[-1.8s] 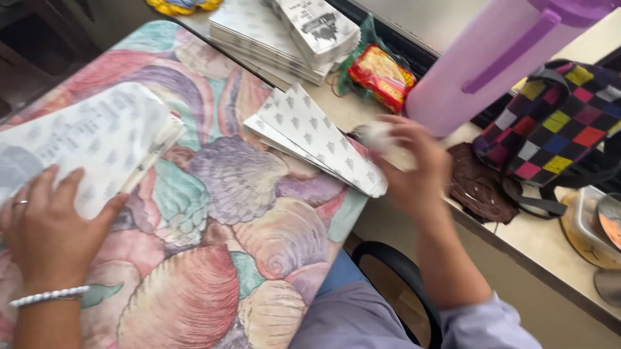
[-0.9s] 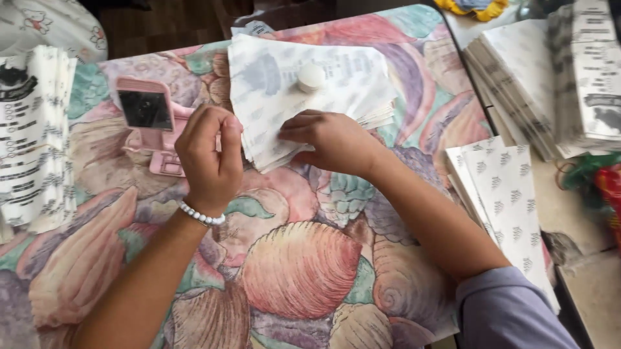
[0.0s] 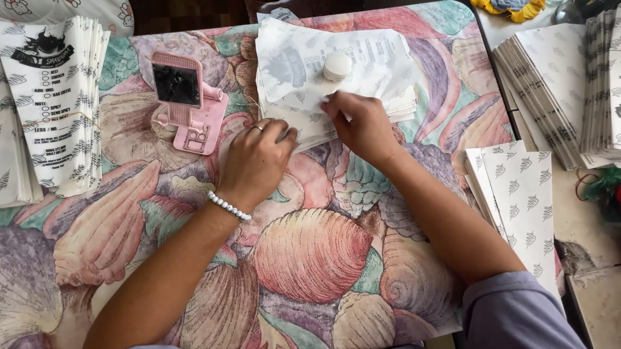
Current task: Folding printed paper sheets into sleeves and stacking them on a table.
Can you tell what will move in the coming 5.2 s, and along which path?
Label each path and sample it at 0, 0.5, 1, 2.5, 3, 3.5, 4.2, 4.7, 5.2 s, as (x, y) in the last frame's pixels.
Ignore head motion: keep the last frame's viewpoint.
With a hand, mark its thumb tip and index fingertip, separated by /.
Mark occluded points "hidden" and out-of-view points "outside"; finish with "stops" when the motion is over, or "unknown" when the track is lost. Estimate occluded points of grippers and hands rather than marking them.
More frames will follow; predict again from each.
printed white paper sheets: (325, 85) (325, 85) (322, 84) (293, 132) (265, 159) (328, 159) (337, 170) (333, 161) (328, 177)
left hand: (294, 142)/(294, 137) (303, 135)/(280, 109) (288, 135)/(293, 143) (243, 126)/(240, 128) (193, 190)/(199, 173) (273, 191)/(267, 166) (257, 209)/(252, 183) (244, 197)/(257, 190) (247, 189)/(253, 175)
right hand: (331, 109)/(332, 115) (303, 125)/(308, 123) (315, 113)/(312, 108) (343, 70)/(333, 46) (341, 158)/(354, 88) (405, 170)/(425, 142) (392, 193)/(427, 147) (391, 193)/(422, 154) (395, 190)/(408, 170)

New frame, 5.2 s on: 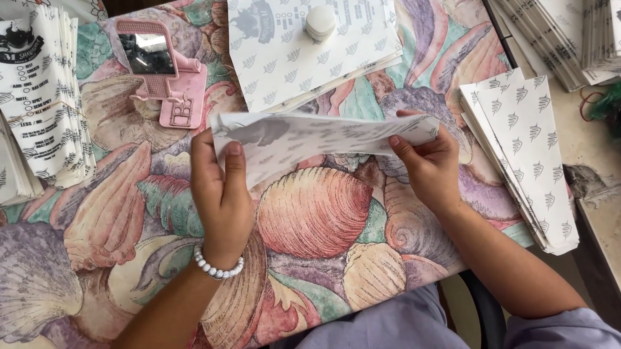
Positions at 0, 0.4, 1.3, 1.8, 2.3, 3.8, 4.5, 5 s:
printed white paper sheets: (320, 138) (320, 126) (322, 123) (304, 128) (313, 159) (346, 198) stops
left hand: (231, 147)/(237, 135) (225, 149)/(233, 138) (228, 149)/(240, 146) (231, 150)/(237, 141) (238, 172)/(249, 171) (277, 154)/(280, 161) (276, 168)/(274, 174) (274, 158)/(280, 156)
right hand: (387, 138)/(398, 114) (380, 136)/(388, 123) (381, 139)/(380, 127) (335, 95)/(335, 80) (342, 142)/(339, 129) (330, 143)/(326, 146) (331, 156)/(328, 156) (336, 139)/(332, 150)

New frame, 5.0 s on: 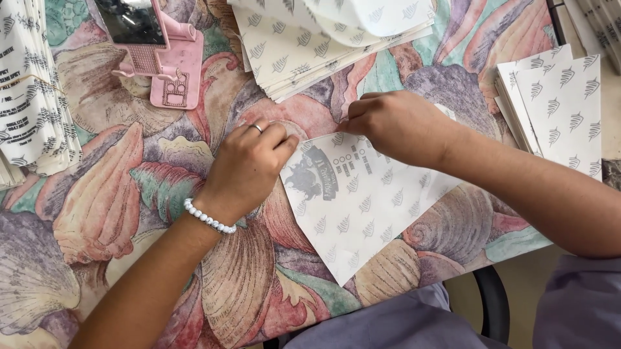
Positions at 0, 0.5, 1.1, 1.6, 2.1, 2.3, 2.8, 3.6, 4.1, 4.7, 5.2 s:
left hand: (286, 143)/(293, 141) (283, 141)/(291, 143) (289, 153)/(286, 155) (264, 170)/(285, 153) (303, 174)/(316, 139) (303, 173)/(316, 137) (304, 173)/(327, 139) (324, 180)/(335, 137) (322, 174)/(346, 133) (324, 173)/(342, 137) (324, 175)/(342, 137)
right hand: (356, 122)/(351, 134) (361, 123)/(358, 135) (355, 143)/(335, 139) (350, 148)/(338, 140) (431, 103)/(392, 117) (438, 111)/(398, 114) (438, 126)/(382, 119) (450, 127)/(379, 128) (449, 129)/(378, 126) (402, 145)/(398, 138) (400, 132)/(393, 124)

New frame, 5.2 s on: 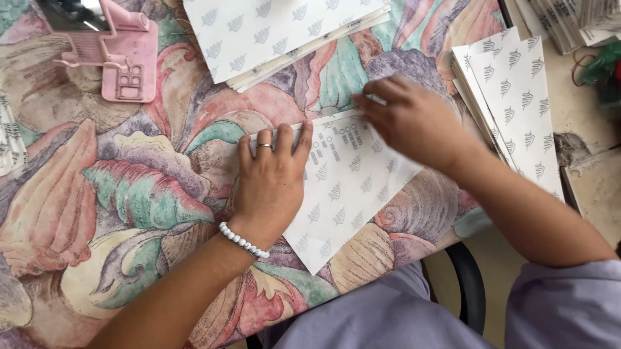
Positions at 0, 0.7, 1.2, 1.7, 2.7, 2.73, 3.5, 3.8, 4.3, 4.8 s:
printed white paper sheets: (338, 178) (343, 175) (343, 177) (343, 177) (360, 166) (364, 167) (359, 172) (347, 183) (386, 151) (409, 178)
left hand: (292, 163)/(307, 124) (308, 148)/(326, 114) (316, 116)/(330, 122) (312, 121)/(328, 124) (433, 165)/(423, 143) (438, 173)/(428, 149) (404, 155)/(389, 127) (332, 128)/(344, 131) (415, 133)/(390, 101) (423, 181)/(407, 146)
right hand: (365, 116)/(357, 109) (396, 102)/(385, 102) (399, 101)/(390, 97) (417, 90)/(387, 98) (437, 160)/(440, 151) (440, 168)/(442, 159) (399, 140)/(404, 138) (389, 110)/(388, 102) (455, 113)/(459, 76) (484, 168)/(473, 152)

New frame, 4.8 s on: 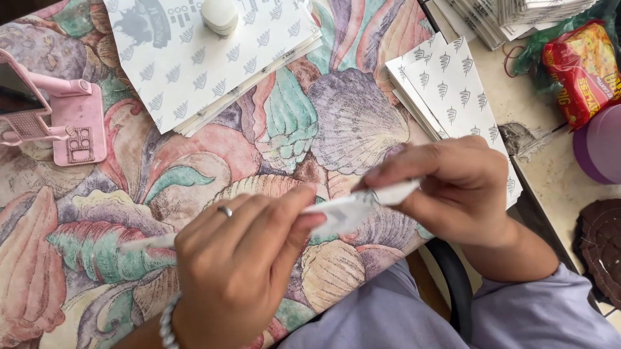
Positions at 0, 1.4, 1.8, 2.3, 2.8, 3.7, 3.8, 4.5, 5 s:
printed white paper sheets: (315, 215) (298, 225) (285, 220) (282, 225) (269, 229) (274, 229) (274, 230) (287, 217) (285, 219)
left hand: (322, 220)/(309, 185) (267, 186)/(276, 170) (245, 180)/(251, 173) (205, 202)/(212, 198) (185, 200)/(197, 195) (196, 222)/(201, 195) (198, 223)/(203, 194) (214, 199)/(218, 183) (213, 200)/(218, 187)
right hand: (384, 194)/(373, 180) (328, 151)/(319, 147) (324, 144)/(317, 144) (311, 149)/(317, 152) (254, 179)/(259, 177) (254, 180)/(262, 182) (255, 180)/(263, 182) (304, 144)/(307, 150) (313, 143)/(316, 148)

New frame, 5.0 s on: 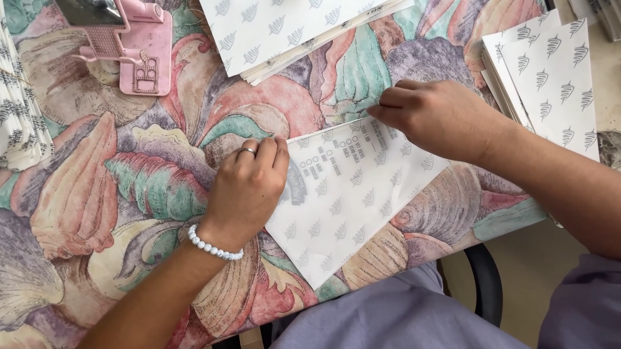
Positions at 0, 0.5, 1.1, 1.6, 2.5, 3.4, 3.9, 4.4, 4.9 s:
printed white paper sheets: (342, 189) (341, 193) (344, 194) (343, 190) (364, 187) (381, 92) (428, 184) (397, 168) (394, 168)
left hand: (272, 156)/(279, 143) (274, 173)/(288, 143) (278, 173)/(299, 140) (277, 171)/(302, 140) (345, 150)/(344, 128) (322, 115)/(321, 113) (267, 149)/(273, 111) (295, 159)/(299, 147) (293, 160)/(299, 155)
right hand: (387, 114)/(388, 120) (390, 132)/(375, 128) (393, 137)/(365, 130) (419, 115)/(383, 103) (428, 136)/(443, 103) (405, 110)/(417, 91) (403, 144)/(392, 132) (373, 116)/(376, 129) (346, 239)/(343, 227)

